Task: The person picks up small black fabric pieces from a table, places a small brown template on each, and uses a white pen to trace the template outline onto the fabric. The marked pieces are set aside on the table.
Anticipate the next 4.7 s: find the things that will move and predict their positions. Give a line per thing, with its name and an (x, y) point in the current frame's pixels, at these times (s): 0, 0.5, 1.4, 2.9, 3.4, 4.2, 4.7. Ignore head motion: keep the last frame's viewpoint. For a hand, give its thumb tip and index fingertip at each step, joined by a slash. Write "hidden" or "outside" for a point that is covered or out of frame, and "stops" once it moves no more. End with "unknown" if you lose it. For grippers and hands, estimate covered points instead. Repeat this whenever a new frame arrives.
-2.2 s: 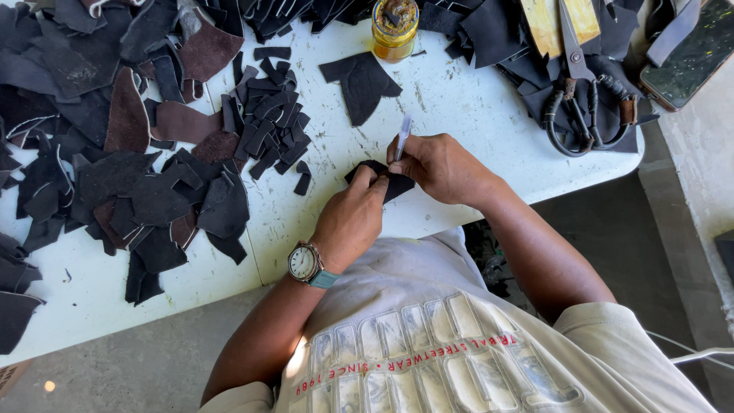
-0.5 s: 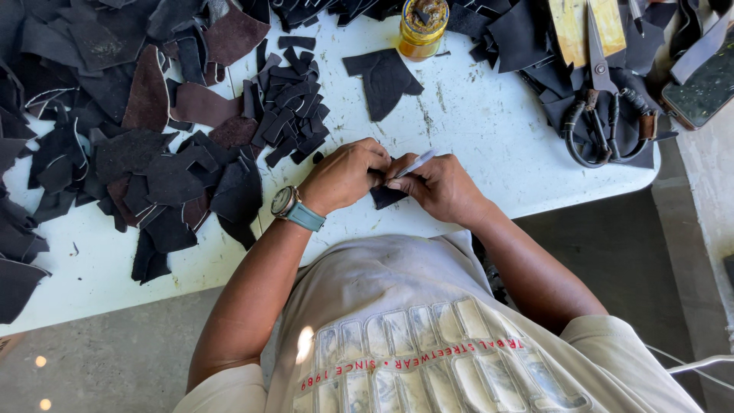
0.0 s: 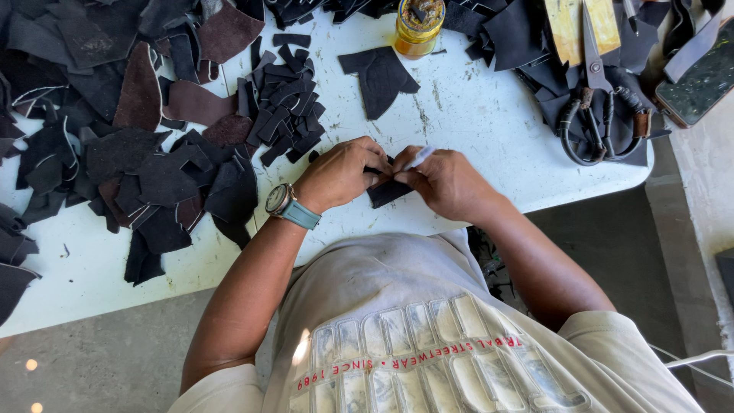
white pen: (415, 161) (402, 166) (389, 152) (418, 133) (398, 149) (456, 116) (535, 71)
small brown template: hidden hidden hidden hidden (391, 170) (434, 129) (490, 98)
black fabric piece: (388, 188) (385, 191) (372, 183) (388, 175) (397, 180) (385, 186) (386, 169)
left hand: (378, 180)/(388, 172) (384, 176)/(384, 170) (409, 211)/(401, 198) (394, 213)/(387, 191) (380, 181)/(377, 157) (356, 166)/(348, 139) (358, 152)/(347, 134)
right hand: (401, 179)/(399, 171) (387, 185)/(387, 177) (380, 181)/(377, 173) (407, 159)/(407, 152) (426, 169)/(413, 156) (446, 151)/(452, 141) (501, 110)/(499, 107)

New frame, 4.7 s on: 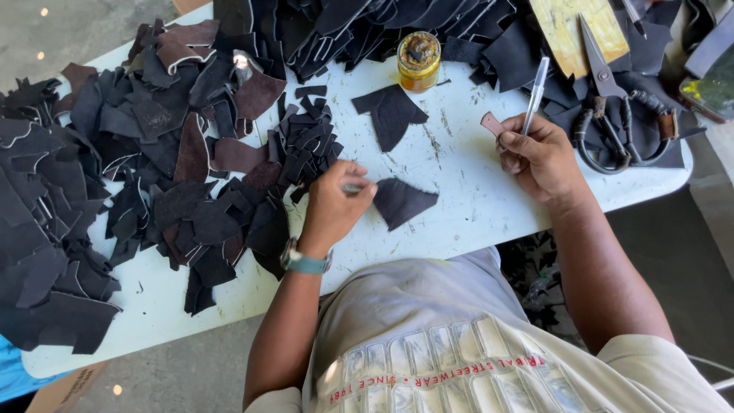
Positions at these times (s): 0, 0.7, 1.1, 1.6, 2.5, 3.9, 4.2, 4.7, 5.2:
black fabric piece: (401, 201) (397, 125) stops
scuffed black fabric piece: (155, 116) (155, 116) (155, 116) (155, 116) (111, 112) (220, 192) stops
left hand: (373, 188)/(362, 172) (410, 260)/(400, 243) (370, 214)/(361, 206) (222, 120)/(207, 114) (116, 128)/(90, 113) (148, 113)/(137, 104) (130, 161)/(125, 148) (122, 167)/(118, 155) (142, 141)/(123, 118)
right hand: (507, 137)/(505, 133) (498, 147)/(497, 139) (496, 143)/(495, 136) (499, 144)/(497, 137) (500, 141)/(498, 134) stops

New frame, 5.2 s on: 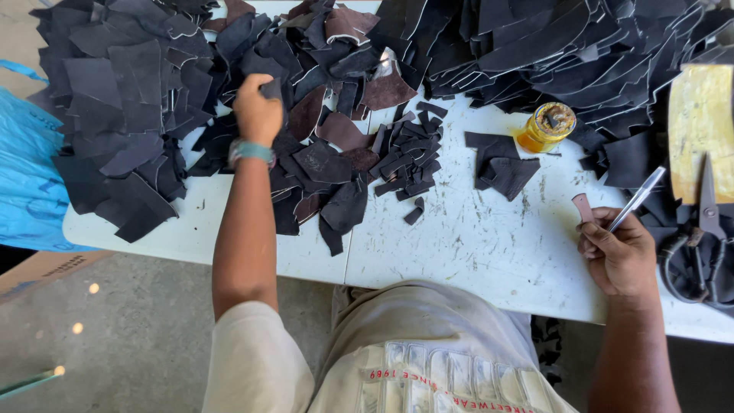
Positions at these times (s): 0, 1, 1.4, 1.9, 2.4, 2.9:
white pen: (634, 201) (620, 202) (493, 219) (488, 216) (492, 219) (491, 208)
small brown template: (583, 208) (573, 216) (473, 236) (470, 237) (482, 240) hidden
curved black fabric piece: (271, 88) (478, 237) (472, 231) (469, 227) (469, 226) (453, 235)
left hand: (279, 99)/(276, 76) (470, 219)/(467, 213) (463, 224)/(462, 218) (457, 233)/(457, 229) (462, 247)/(476, 240) (478, 284)/(472, 260)
right hand: (590, 229)/(590, 221) (582, 225)/(579, 219) (494, 238)/(498, 233) (487, 234)/(493, 228) (492, 242)/(499, 222) (474, 231)/(472, 225)

